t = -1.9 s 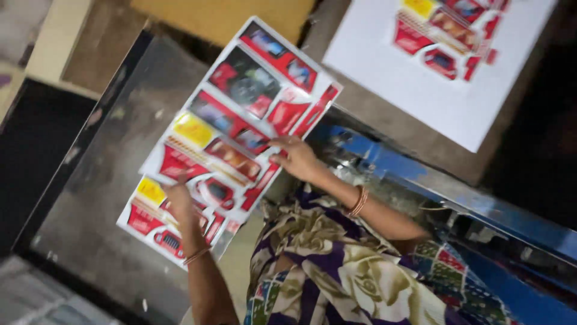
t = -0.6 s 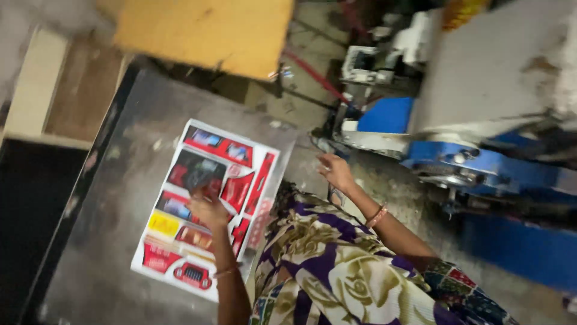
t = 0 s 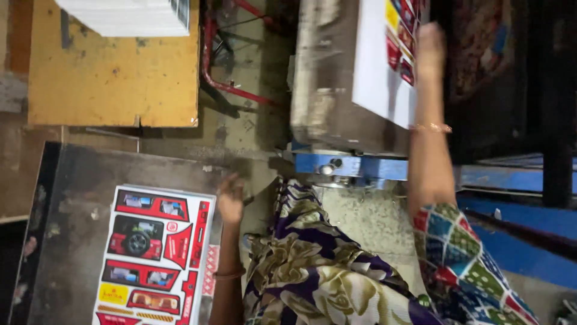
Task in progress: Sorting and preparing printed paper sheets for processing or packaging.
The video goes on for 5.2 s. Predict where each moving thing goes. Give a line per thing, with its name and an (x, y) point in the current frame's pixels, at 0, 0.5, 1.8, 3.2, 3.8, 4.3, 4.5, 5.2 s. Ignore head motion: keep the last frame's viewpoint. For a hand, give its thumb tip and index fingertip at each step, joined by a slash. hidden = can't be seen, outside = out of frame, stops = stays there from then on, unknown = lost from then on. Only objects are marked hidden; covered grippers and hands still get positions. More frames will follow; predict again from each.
red jeep sticker sheet: (404, 27) (215, 155) (170, 260) hidden hidden hidden hidden hidden
red jeep sticker sheet: hidden (309, 35) hidden (165, 249) (173, 271) (166, 264) stops
red jeep sticker sheet: hidden hidden hidden (333, 35) hidden hidden hidden (334, 14)
left hand: (236, 186)/(231, 177) (193, 224)/(183, 224) (147, 259)/(134, 266) (144, 302)/(143, 304) (130, 324)/(129, 314) (155, 261)/(137, 268) (216, 196)/(202, 188) (266, 162)/(263, 153)
right hand: (423, 35)/(423, 33) (219, 225)/(211, 198) (262, 204)/(255, 188) (219, 232)/(212, 222) (244, 205)/(226, 185) (263, 203)/(259, 186) (315, 165)/(311, 164) (292, 96)/(316, 65)

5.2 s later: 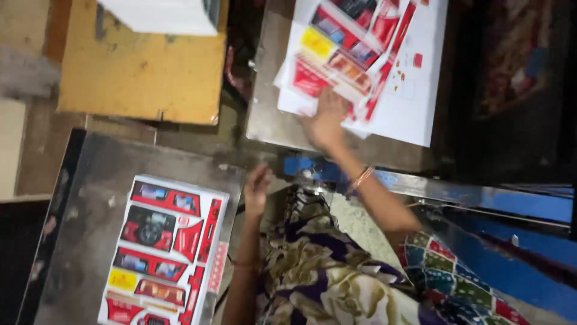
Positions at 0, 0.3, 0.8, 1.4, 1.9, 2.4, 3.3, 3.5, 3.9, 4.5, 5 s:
red jeep sticker sheet: (347, 41) (211, 168) (188, 253) (191, 243) (184, 238) (184, 238) hidden hidden hidden hidden hidden
red jeep sticker sheet: hidden (328, 43) hidden hidden hidden (424, 3) (181, 249) (183, 251) (185, 241) (177, 214) (177, 214)
left hand: (268, 177)/(266, 167) (181, 232)/(178, 221) outside (129, 282)/(122, 281) (248, 175)/(238, 164) (292, 147)/(288, 136) (137, 315)/(119, 322) (136, 302)/(130, 295) (129, 277)/(119, 275) (250, 151)/(240, 139) (274, 139)/(271, 130)
right hand: (299, 115)/(326, 87) (219, 223)/(210, 200) (238, 229)/(220, 213) (252, 204)/(243, 185) (392, 133)/(387, 136) (352, 71)/(380, 52) (244, 212)/(227, 196) (259, 195)/(241, 170) (258, 190)/(249, 166) (483, 33)/(464, 49) (301, 88)/(322, 60)

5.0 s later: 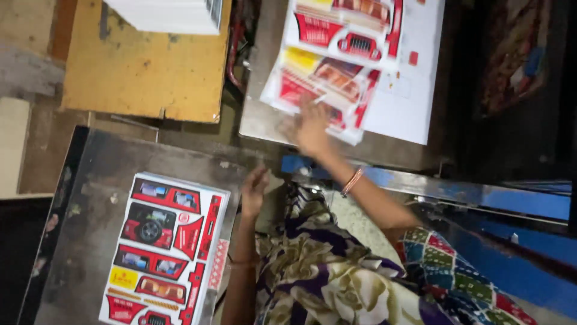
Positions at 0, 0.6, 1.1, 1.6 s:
red jeep sticker sheet: (326, 77) (185, 265) (199, 255) (188, 250)
left hand: (264, 175)/(261, 165) (149, 323)/(146, 323) (144, 310)/(141, 304) (148, 273)/(137, 273)
right hand: (288, 125)/(308, 98) (225, 247)/(216, 233) (257, 216)/(240, 190) (263, 209)/(256, 190)

